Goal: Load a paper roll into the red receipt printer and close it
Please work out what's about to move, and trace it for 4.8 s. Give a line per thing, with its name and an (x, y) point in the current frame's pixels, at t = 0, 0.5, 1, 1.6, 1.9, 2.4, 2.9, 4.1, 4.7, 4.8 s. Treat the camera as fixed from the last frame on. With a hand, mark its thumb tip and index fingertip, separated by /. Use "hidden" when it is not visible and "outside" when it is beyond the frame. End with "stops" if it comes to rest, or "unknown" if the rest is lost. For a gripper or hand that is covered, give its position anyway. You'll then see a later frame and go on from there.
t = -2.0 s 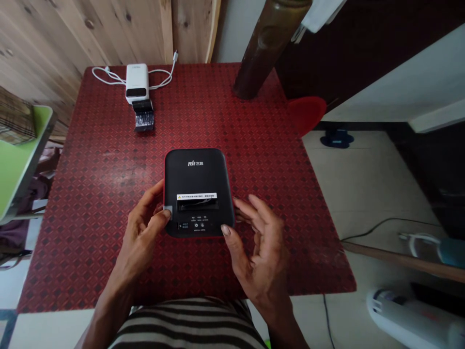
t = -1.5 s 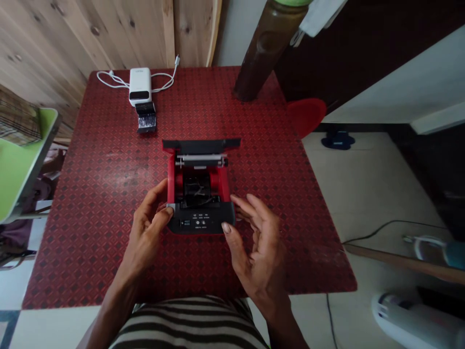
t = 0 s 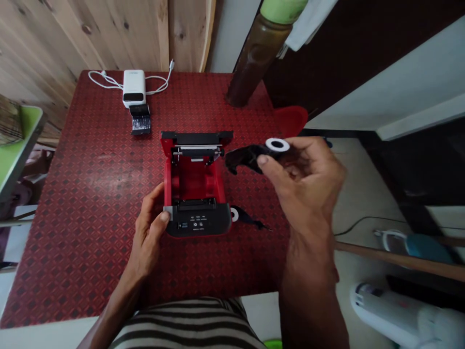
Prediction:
black paper roll with thin white end: (269, 151) (230, 175) stops
black paper roll with thick white end: (235, 214) (235, 214) (235, 215) (262, 204) (190, 188) (190, 186) (188, 186) (192, 188) hidden hidden
left hand: (166, 208)/(165, 184) (166, 208)/(165, 183) (167, 208)/(166, 183) (166, 208)/(165, 185) (167, 208)/(167, 185) (167, 209)/(167, 183) (167, 208)/(167, 183) (156, 133)/(172, 135) (177, 191)/(173, 172) (178, 192)/(174, 171)
right hand: (256, 157)/(269, 151) (217, 178)/(226, 174) (244, 206)/(239, 205) (246, 211)/(247, 196) (199, 191)/(190, 191) (192, 179)/(188, 186) (196, 190)/(185, 196) (203, 215)/(195, 224) (206, 213)/(195, 218) (206, 214)/(196, 219)

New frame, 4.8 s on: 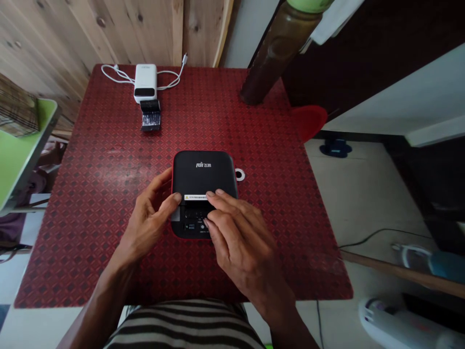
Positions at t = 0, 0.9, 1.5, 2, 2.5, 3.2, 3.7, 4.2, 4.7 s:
black paper roll with thick white end: hidden hidden hidden (201, 187) (196, 186) (199, 182) (251, 206) (239, 208) (237, 206)
left hand: (186, 192)/(183, 170) (176, 209)/(174, 182) (179, 207)/(175, 183) (178, 209)/(175, 183) (175, 210)/(174, 183) stops
right hand: (214, 216)/(203, 221) (228, 243)/(240, 218) (225, 237)/(231, 217) (226, 240)/(234, 216) (198, 187)/(191, 191) (201, 183)/(192, 188) (247, 213)/(246, 199) (260, 216)/(246, 196) (231, 178)/(233, 174)

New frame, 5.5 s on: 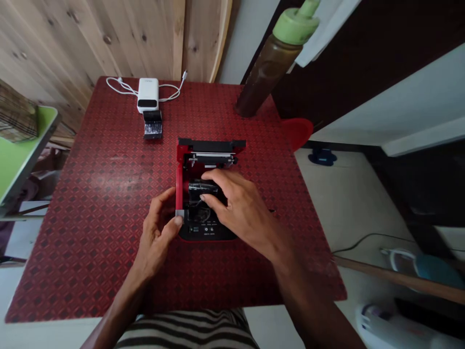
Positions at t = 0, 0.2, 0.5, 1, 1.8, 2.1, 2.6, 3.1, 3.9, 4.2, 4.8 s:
left hand: (182, 213)/(178, 189) (182, 213)/(178, 189) (182, 212)/(178, 189) (182, 213)/(178, 189) (181, 212)/(177, 189) (175, 207)/(176, 188) (184, 145)/(185, 159) (189, 197)/(182, 176) (179, 210)/(177, 186) (180, 209)/(178, 186) (183, 207)/(180, 184)
right hand: (207, 191)/(200, 185) (207, 190)/(198, 185) (207, 187)/(199, 186) (218, 191)/(196, 190) (209, 196)/(206, 209) (221, 208)/(208, 213) (228, 222)/(211, 221) (225, 224)/(212, 222) (244, 237)/(243, 222) (243, 234)/(243, 219) (242, 234)/(241, 218)

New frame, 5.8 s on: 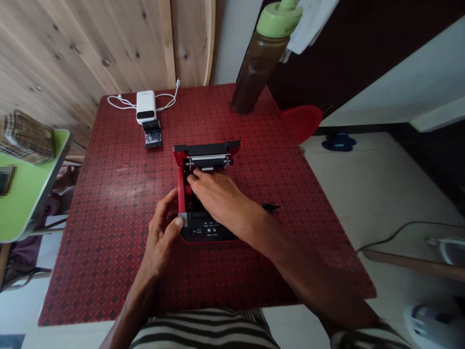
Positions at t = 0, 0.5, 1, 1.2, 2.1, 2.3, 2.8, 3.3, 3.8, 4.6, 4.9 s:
black paper roll with thin white end: (201, 190) (205, 194) (262, 162) (241, 176) stops
black paper roll with thick white end: (246, 209) (246, 209) (246, 209) (246, 209) (248, 210) (275, 215) (200, 193) (202, 191) (201, 194) (208, 202) hidden
left hand: (181, 214)/(180, 189) (180, 213)/(178, 190) (180, 212)/(179, 190) (181, 212)/(180, 189) (179, 213)/(178, 191) (180, 214)/(178, 191) (182, 215)/(180, 192) (182, 214)/(180, 192) (182, 214)/(180, 192) (182, 182)/(177, 174) (186, 202)/(181, 182)
right hand: (201, 184)/(190, 187) (209, 193)/(200, 195) (254, 163)/(264, 157) (237, 179)/(239, 173) (246, 213)/(236, 207) (265, 218)/(255, 204) (203, 190)/(199, 196) (206, 190)/(195, 194) (205, 200)/(204, 214) (227, 222)/(212, 223) (224, 221)/(210, 224)

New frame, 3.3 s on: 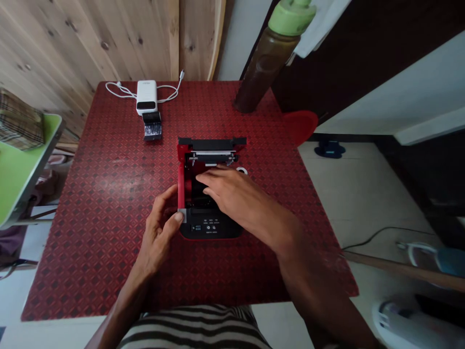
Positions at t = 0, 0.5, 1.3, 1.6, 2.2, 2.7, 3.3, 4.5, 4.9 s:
black paper roll with thick white end: (203, 187) (203, 190) (210, 198) hidden hidden hidden hidden (200, 187) (202, 185)
left hand: (182, 210)/(180, 186) (182, 210)/(180, 187) (184, 177)/(180, 168) (187, 197)/(182, 177) (184, 199)/(180, 178) (181, 211)/(179, 186) stops
right hand: (207, 186)/(195, 189) (205, 196)/(205, 210) (228, 219)/(214, 220) (226, 218)/(211, 220) (227, 222)/(215, 214) (224, 244)/(236, 219) (224, 235)/(230, 217) (193, 183)/(193, 186) (205, 188)/(200, 188)

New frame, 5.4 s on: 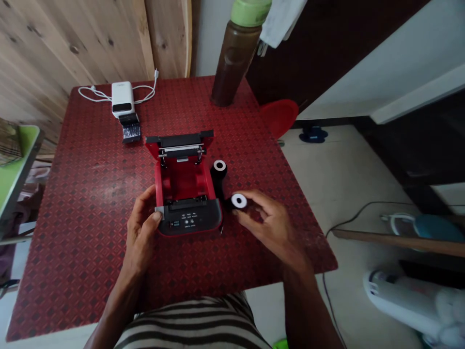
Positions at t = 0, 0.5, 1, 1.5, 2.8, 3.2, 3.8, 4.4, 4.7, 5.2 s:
black paper roll with thin white end: (219, 169) (219, 169) (219, 169) (223, 167) (179, 185) (177, 186) (181, 187) hidden hidden hidden
black paper roll with thick white end: (237, 202) (238, 199) (223, 202) stops
right hand: (237, 209)/(231, 200) (238, 207)/(231, 199) (235, 209)/(220, 192) (218, 172)/(217, 164) (188, 178)/(176, 183) (192, 193)/(179, 203) (203, 203)/(192, 218) (200, 212)/(187, 215) (198, 212)/(187, 213) (215, 223)/(217, 203)

